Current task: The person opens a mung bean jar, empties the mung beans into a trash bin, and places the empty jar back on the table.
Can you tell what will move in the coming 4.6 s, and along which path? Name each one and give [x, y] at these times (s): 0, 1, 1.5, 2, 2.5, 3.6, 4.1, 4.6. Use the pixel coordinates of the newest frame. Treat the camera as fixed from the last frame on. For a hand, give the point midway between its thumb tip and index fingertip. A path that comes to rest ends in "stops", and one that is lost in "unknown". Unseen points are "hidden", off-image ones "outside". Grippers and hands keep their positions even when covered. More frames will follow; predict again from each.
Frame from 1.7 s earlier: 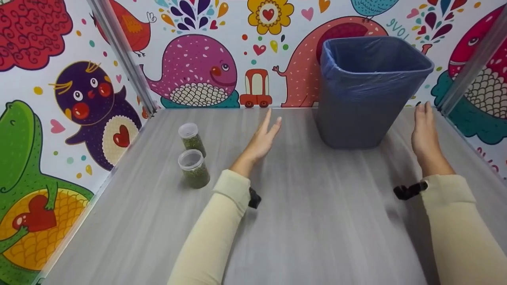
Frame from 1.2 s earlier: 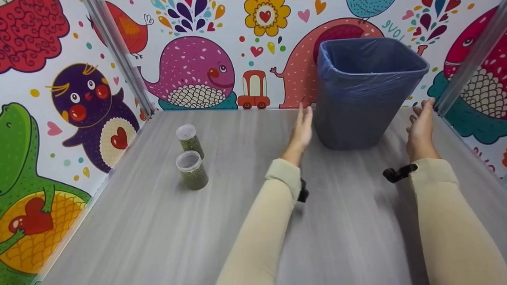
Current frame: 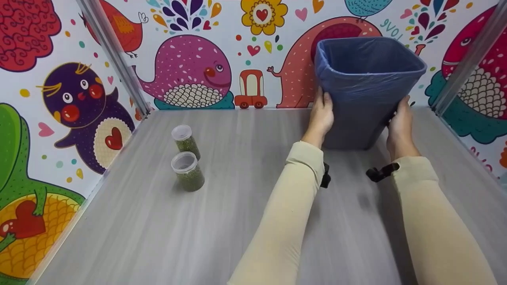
blue trash bin with liner: [363, 92] [346, 96] [335, 98] [323, 102] [307, 108] [296, 111] stops
left hand: [323, 93] [304, 96] [294, 101] [282, 106] [266, 113] [253, 120] [253, 119] [241, 116]
right hand: [403, 95] [385, 104] [374, 107] [359, 113] [341, 120] [332, 125] stops

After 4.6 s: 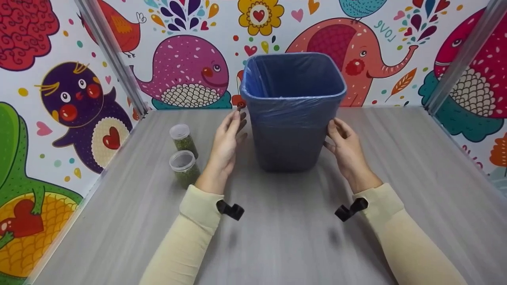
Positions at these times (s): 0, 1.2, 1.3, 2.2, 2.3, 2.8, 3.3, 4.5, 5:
clear jar of mung beans: [185, 169] [185, 170] [186, 170] [196, 169] [199, 169] [232, 174] [265, 179] [276, 182] [274, 183]
clear round jar lid: [182, 160] [182, 160] [183, 161] [192, 159] [196, 160] [230, 164] [265, 168] [276, 172] [274, 172]
left hand: [238, 115] [192, 167] [192, 168] [203, 166] [206, 167] [239, 172] [273, 178] [284, 184] [284, 184]
right hand: [330, 123] [331, 123] [331, 123] [331, 123] [331, 123] [330, 122] [331, 123] [335, 120] [315, 159]

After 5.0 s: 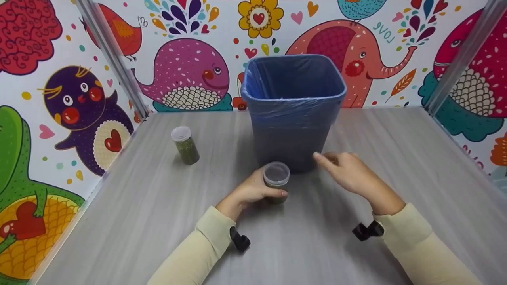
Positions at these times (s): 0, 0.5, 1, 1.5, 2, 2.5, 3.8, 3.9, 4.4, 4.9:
right hand: [316, 159] [282, 174] [270, 175] stops

